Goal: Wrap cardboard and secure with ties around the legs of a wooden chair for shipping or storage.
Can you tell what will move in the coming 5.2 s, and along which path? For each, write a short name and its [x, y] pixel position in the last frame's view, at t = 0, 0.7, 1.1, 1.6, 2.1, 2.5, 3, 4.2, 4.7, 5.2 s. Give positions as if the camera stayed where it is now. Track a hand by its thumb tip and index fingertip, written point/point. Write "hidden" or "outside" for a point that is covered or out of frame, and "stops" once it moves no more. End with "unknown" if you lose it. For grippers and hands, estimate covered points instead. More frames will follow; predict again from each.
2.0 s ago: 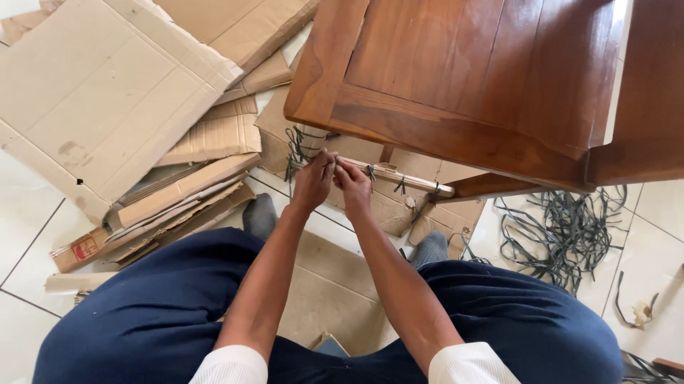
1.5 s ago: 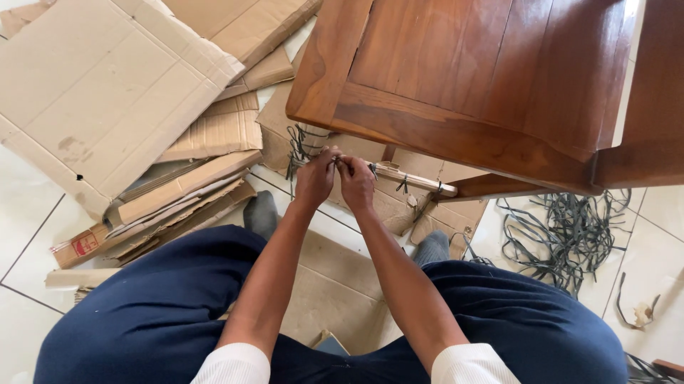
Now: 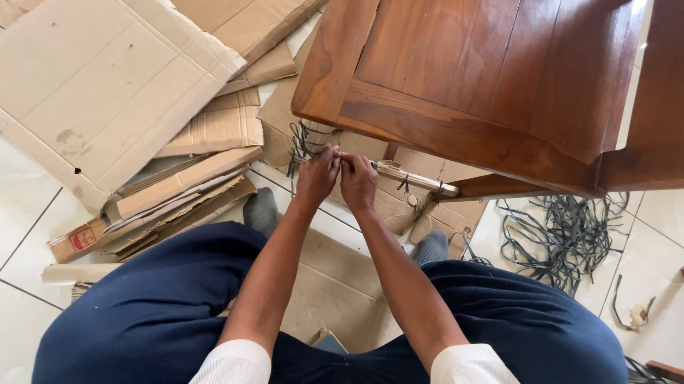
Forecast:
wooden chair: [481, 80] [481, 80] [481, 80] [481, 80] [481, 80] [481, 80] [481, 80] [481, 80] [481, 80] [491, 66]
left hand: [336, 157]/[336, 150] [335, 158]/[335, 148] [335, 160]/[337, 148] [335, 156]/[335, 146] [336, 154]/[334, 146] [337, 151]/[336, 149] [339, 150]/[334, 151] [380, 170]/[377, 161] [405, 167]/[406, 157] [416, 116]/[371, 87]
right hand: [344, 160]/[343, 156] [343, 160]/[341, 158] [342, 160]/[340, 157] [341, 161]/[339, 156] [341, 172]/[341, 170] [341, 173]/[340, 173] [340, 174]/[340, 175] [371, 183]/[372, 186] [377, 174]/[379, 169] [504, 162]/[502, 161]

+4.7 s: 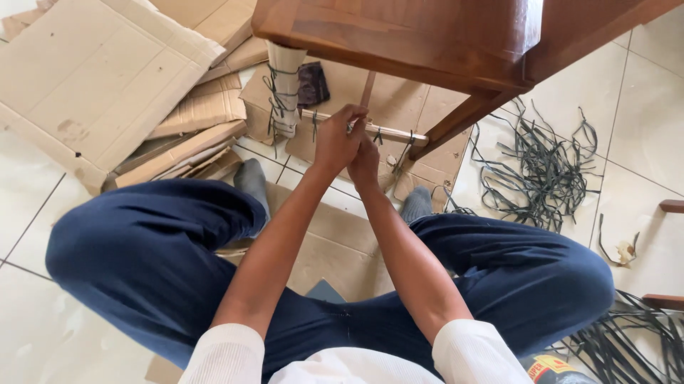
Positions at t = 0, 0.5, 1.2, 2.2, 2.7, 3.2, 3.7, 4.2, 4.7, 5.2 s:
wooden chair: [427, 27] [429, 20] [428, 16] outside [466, 10] [456, 22] [467, 28] [456, 7] stops
folded cardboard sleeve: [180, 154] [180, 154] [180, 154] [180, 154] [180, 154] [180, 154] [180, 154] [171, 165] [173, 169] [185, 176]
left hand: [363, 119]/[363, 110] [359, 61]/[318, 41] [375, 49]/[335, 27] [412, 37]/[380, 2] [398, 9]/outside [397, 45]/[396, 30] [354, 119]/[354, 107] [242, 161]/[234, 148] [220, 165]/[209, 155] [225, 165]/[216, 152]
right hand: [346, 139]/[349, 136] [461, 113]/[459, 113] [506, 42]/[524, 25] [484, 32]/[523, 20] [461, 70]/[499, 56] [450, 65]/[492, 49] [427, 81]/[473, 62] [347, 135]/[377, 113] [317, 188]/[325, 167] [332, 198]/[335, 182]

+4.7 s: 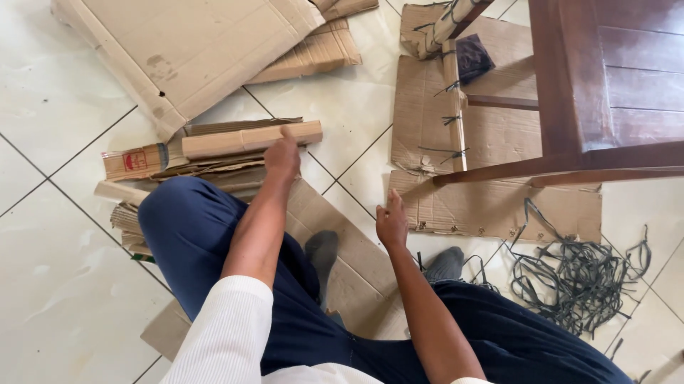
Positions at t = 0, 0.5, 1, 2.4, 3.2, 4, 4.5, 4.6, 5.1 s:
folded cardboard sleeve: [252, 140] [261, 150] [433, 149] [541, 192] [536, 196] [528, 200] [519, 197] stops
left hand: [290, 147]/[282, 132] [294, 148]/[290, 132] [418, 165]/[417, 136] [499, 194]/[505, 161] [501, 201]/[513, 167] [505, 210]/[517, 178] [494, 204]/[508, 197] stops
right hand: [380, 207]/[395, 189] [387, 219]/[395, 205] [395, 200]/[414, 185] [522, 198]/[538, 177] [503, 179]/[532, 173] [499, 189]/[516, 177] [506, 179]/[524, 182] stops

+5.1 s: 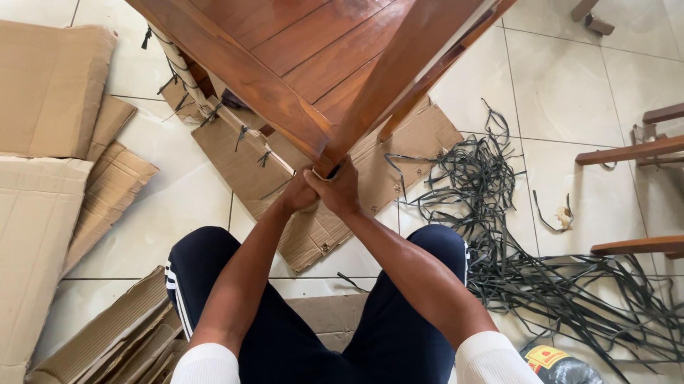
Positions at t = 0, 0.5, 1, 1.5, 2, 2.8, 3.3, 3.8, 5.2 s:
folded cardboard sleeve: [321, 179] [304, 179] [298, 176] [300, 182] [300, 180] [293, 178] stops
black plastic tie: hidden hidden hidden hidden hidden [357, 257] [355, 258] [357, 246] [351, 228]
left hand: [330, 185]/[334, 172] [316, 178]/[315, 167] [315, 174]/[318, 160] [313, 182]/[313, 166] [324, 187]/[286, 161] [353, 240]/[351, 229] [352, 240]/[353, 231] [351, 239]/[349, 228] [347, 188]/[352, 190]
right hand: [306, 172]/[324, 158] [291, 168]/[313, 150] [285, 164]/[314, 140] [300, 193]/[320, 156] [337, 251]/[343, 232] [367, 259]/[370, 250] [364, 265]/[363, 264] [361, 254]/[362, 253] [369, 221]/[365, 217]

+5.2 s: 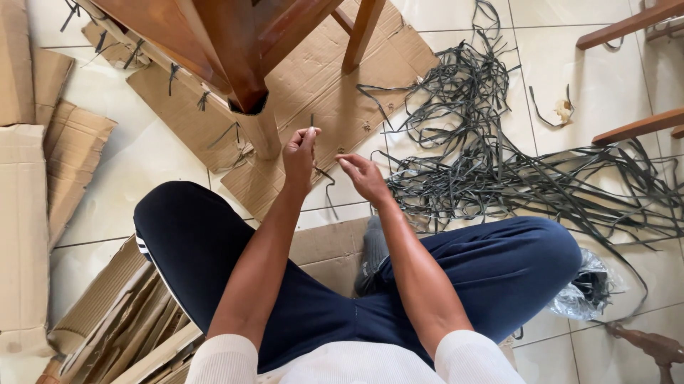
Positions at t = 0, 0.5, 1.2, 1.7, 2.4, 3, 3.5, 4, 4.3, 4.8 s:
folded cardboard sleeve: [259, 128] [259, 128] [250, 140] [252, 129] [244, 132] [242, 136] [242, 137] [242, 140] [243, 135] [237, 138]
black plastic tie: [323, 174] [325, 153] [297, 119] [260, 142] [270, 165] [273, 162] [275, 166] [284, 158] stops
left hand: [311, 130]/[318, 132] [296, 136]/[300, 133] [251, 150]/[198, 117] [245, 134]/[205, 101] [246, 132]/[178, 100] [253, 137]/[174, 99] [249, 135]/[169, 100] [250, 140]/[173, 97] [256, 140]/[187, 97] [228, 152]/[188, 118]
right hand: [341, 163]/[338, 160] [332, 151]/[331, 158] [271, 87]/[272, 82] [239, 138]/[240, 101] [228, 147]/[229, 115] [229, 153]/[218, 115] [230, 155]/[223, 119] [239, 155]/[227, 118] [239, 148]/[226, 111] [239, 144]/[228, 120]

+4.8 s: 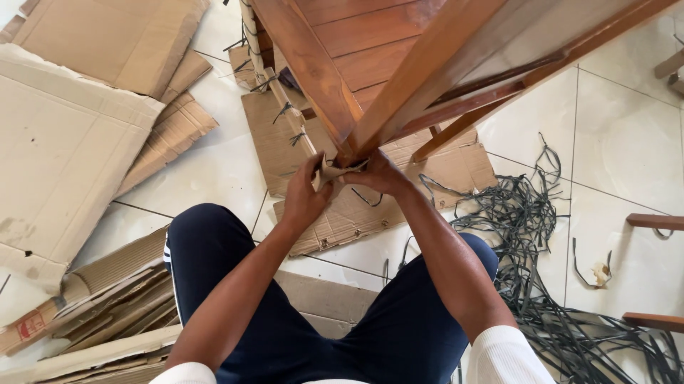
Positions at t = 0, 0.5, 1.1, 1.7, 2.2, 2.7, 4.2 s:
black plastic tie: [371, 203] [364, 203] [362, 204] [341, 183] [352, 181] [345, 187] [346, 189]
left hand: [333, 183]/[319, 147] [325, 173]/[324, 159] [323, 173]/[325, 165] [338, 188]/[337, 186] [344, 190]/[344, 185] [347, 202]/[342, 199] [337, 188]/[341, 186]
right hand: [343, 181]/[340, 159] [341, 184]/[340, 161] [338, 184]/[341, 161] [336, 180]/[347, 158] [360, 185]/[363, 177] [351, 184]/[354, 188] [347, 179]/[346, 183]

